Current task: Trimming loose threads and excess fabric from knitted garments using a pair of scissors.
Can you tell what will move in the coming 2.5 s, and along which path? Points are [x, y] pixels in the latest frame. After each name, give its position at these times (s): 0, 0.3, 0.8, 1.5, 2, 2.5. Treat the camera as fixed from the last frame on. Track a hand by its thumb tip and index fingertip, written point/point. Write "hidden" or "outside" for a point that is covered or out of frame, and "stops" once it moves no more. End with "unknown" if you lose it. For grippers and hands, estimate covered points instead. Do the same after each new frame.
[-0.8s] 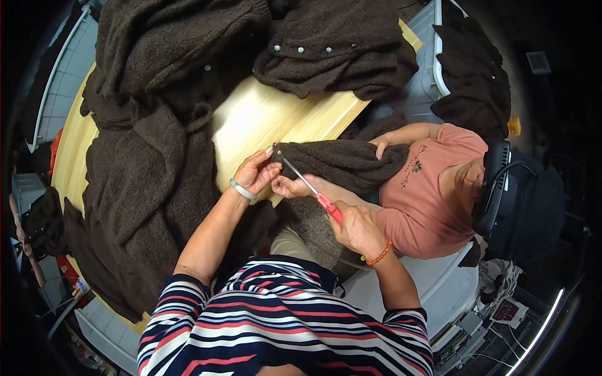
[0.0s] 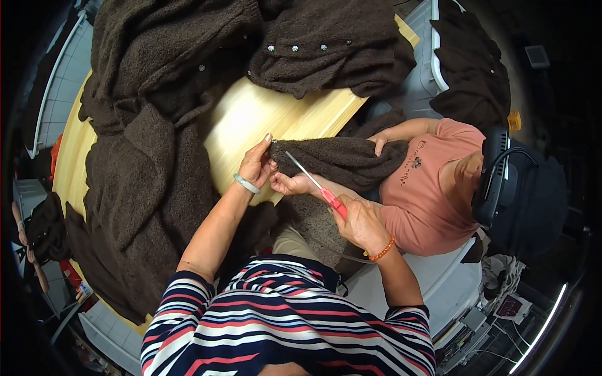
red-handled scissors: [321, 188] [321, 184] [333, 185] [322, 195] [322, 203] [316, 214]
left hand: [268, 137]/[273, 144] [269, 136]/[274, 143] [276, 148]/[280, 152] [279, 160]/[282, 156] [283, 159]/[284, 160] [281, 161]/[286, 164]
right hand: [335, 211]/[341, 204] [335, 206]/[341, 200] [344, 208]/[348, 201] [338, 218]/[342, 210] [339, 224]/[342, 215] [333, 232]/[334, 224]

